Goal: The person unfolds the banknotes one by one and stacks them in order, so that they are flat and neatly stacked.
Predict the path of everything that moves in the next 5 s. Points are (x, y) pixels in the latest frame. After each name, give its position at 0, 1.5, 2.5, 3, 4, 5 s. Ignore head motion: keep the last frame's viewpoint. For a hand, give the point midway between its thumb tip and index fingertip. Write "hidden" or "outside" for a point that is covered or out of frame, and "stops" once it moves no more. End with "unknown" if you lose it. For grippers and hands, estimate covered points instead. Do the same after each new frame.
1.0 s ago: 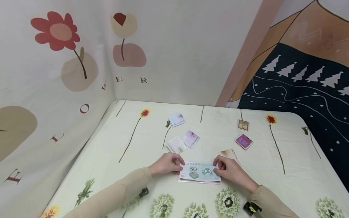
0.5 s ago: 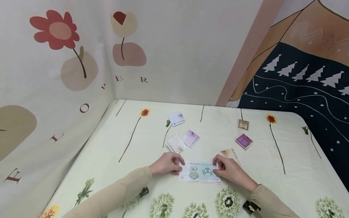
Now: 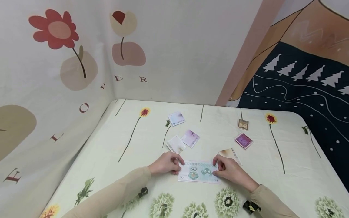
left hand: (177, 168) (172, 155) (169, 145) (172, 142) (192, 149) (218, 151)
right hand: (209, 170) (212, 162) (208, 147) (212, 144) (229, 154) (229, 154)

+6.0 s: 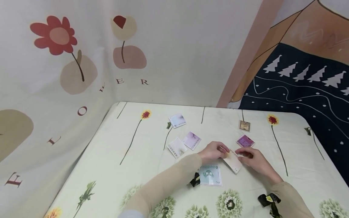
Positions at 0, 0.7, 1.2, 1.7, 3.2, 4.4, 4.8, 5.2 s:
pink-orange 20 banknote: (232, 160) (227, 147) (220, 145) (217, 145) (210, 147) (207, 151) (205, 154) (204, 157)
left hand: (223, 155) (215, 144) (208, 146) (208, 145) (198, 142) (186, 148) (185, 152) (183, 155)
right hand: (233, 155) (230, 147) (222, 141) (216, 142) (213, 143) (218, 149) (217, 151) (215, 155)

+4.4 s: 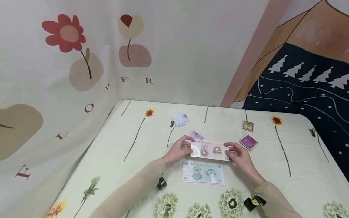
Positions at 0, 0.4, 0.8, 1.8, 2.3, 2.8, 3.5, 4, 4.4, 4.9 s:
pink-orange 20 banknote: (210, 150) (208, 153) (207, 156) (205, 168) (204, 171) stops
left hand: (189, 146) (188, 150) (186, 154) (183, 165) (182, 169) stops
right hand: (221, 148) (220, 150) (218, 154) (215, 165) (214, 168) (215, 171) stops

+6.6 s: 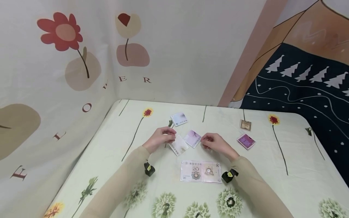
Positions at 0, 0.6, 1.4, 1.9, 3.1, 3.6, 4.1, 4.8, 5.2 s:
blue 10 banknote: (179, 119) (179, 119) (180, 120) (180, 120) (181, 120) (185, 123) (190, 131) (196, 138) (198, 140)
left hand: (170, 136) (164, 123) (167, 119) (169, 120) (173, 118) (178, 122) (183, 130) (180, 136) (179, 136)
right hand: (197, 142) (184, 125) (180, 121) (180, 122) (176, 122) (180, 126) (189, 134) (202, 136) (209, 139)

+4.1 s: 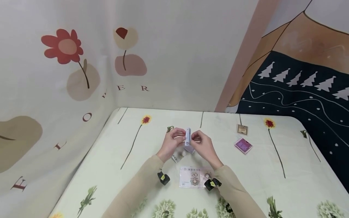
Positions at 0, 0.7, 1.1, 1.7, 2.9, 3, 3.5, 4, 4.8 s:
blue 10 banknote: (188, 137) (193, 144) (196, 145) (198, 148) (196, 159) (196, 160) (196, 162) (194, 145) (192, 145)
left hand: (181, 135) (178, 142) (177, 142) (177, 146) (183, 149) (186, 149) (189, 151) (182, 139) (177, 138)
right hand: (187, 139) (199, 141) (206, 144) (210, 146) (204, 144) (202, 145) (201, 144) (206, 145) (201, 151)

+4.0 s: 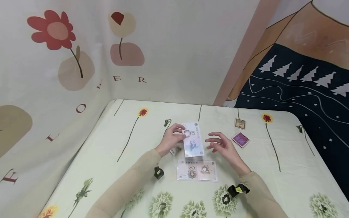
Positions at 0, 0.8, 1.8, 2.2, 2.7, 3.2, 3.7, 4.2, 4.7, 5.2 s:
blue 10 banknote: (193, 140) (190, 140) (197, 159) (198, 168) stops
left hand: (180, 134) (175, 132) (176, 156) (177, 165) (176, 167) (176, 167) (176, 167) (176, 167) (175, 159) (178, 146)
right hand: (205, 139) (200, 145) (206, 157) (207, 165) (206, 167) (205, 168) (205, 168) (206, 168) (213, 154) (210, 144)

